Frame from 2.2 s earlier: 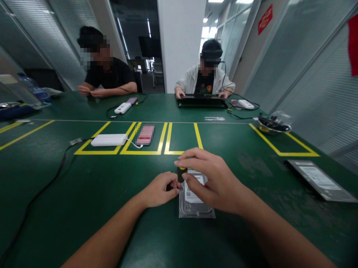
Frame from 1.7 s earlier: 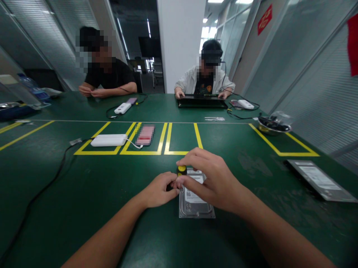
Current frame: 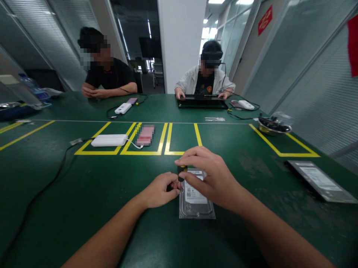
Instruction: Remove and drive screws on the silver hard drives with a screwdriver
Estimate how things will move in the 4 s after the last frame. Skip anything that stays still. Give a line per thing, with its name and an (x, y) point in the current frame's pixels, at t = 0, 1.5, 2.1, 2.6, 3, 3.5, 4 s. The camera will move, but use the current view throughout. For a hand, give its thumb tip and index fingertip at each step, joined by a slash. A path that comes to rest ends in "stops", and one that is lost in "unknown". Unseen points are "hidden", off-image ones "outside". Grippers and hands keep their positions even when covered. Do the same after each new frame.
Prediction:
black and yellow screwdriver: (182, 173) (183, 173) (182, 171) (186, 172) (236, 156) (233, 167) (232, 166)
left hand: (177, 191)/(178, 190) (177, 191)/(177, 191) (179, 190)/(179, 190) (179, 191)/(179, 189) (179, 191)/(176, 189) (187, 192)/(182, 195) (194, 226)/(205, 193)
right hand: (186, 173)/(176, 165) (180, 175)/(183, 168) (179, 174)/(181, 168) (183, 173)/(184, 165) (240, 157)/(245, 155) (236, 173)/(240, 175) (236, 173)/(238, 172)

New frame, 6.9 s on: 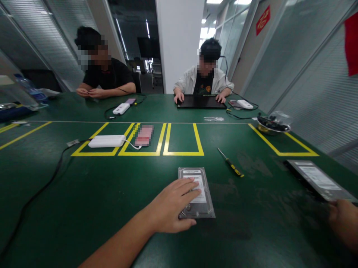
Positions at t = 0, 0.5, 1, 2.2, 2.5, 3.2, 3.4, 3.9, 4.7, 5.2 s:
small screw: hidden hidden hidden (213, 186) (206, 198) (206, 202) (204, 197) hidden hidden hidden
left hand: (194, 225)/(203, 192) (194, 225)/(203, 192) (193, 225)/(203, 192) (192, 227)/(201, 194) (200, 209)/(203, 205) (205, 208)/(207, 206) (201, 203)/(204, 204) (195, 199)/(199, 202) (195, 200)/(199, 204) (196, 193)/(198, 195)

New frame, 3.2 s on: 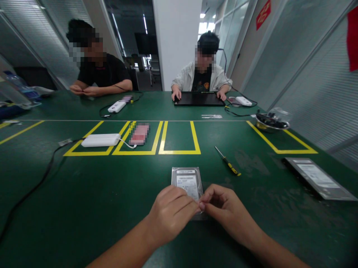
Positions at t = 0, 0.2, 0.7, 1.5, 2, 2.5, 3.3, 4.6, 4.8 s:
left hand: (198, 209)/(201, 207) (195, 204)/(198, 205) (188, 200)/(192, 204) (188, 202)/(192, 205) (190, 193)/(192, 196) (189, 194)/(190, 196) (201, 186)/(199, 187) (198, 189)/(199, 188) (199, 200)/(200, 191)
right hand: (199, 205)/(203, 204) (200, 202)/(202, 205) (204, 209)/(196, 211) (202, 209)/(198, 213) (202, 209)/(198, 213) (202, 209)/(198, 211) (202, 215)/(199, 217) (215, 192)/(215, 195) (230, 171)/(230, 168)

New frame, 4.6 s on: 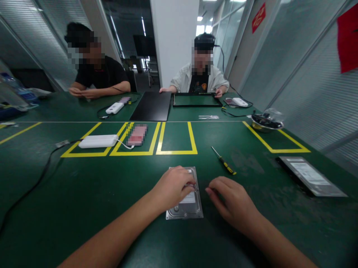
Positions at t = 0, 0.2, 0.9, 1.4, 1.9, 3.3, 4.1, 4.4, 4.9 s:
black and yellow screwdriver: (225, 164) (224, 163) (235, 156) (233, 158) (224, 170) (218, 172) (206, 173) (204, 171) (205, 170)
left hand: (194, 188)/(195, 186) (195, 198)/(195, 190) (187, 202)/(196, 196) (189, 203)/(194, 207) (195, 211)/(195, 207) stops
right hand: (210, 190)/(210, 193) (226, 170)/(226, 167) (237, 157)/(239, 155) (245, 154)/(242, 149) (230, 171)/(236, 156) (220, 172)/(228, 159) (213, 173)/(207, 164) (204, 170)/(204, 166) (208, 170)/(206, 164)

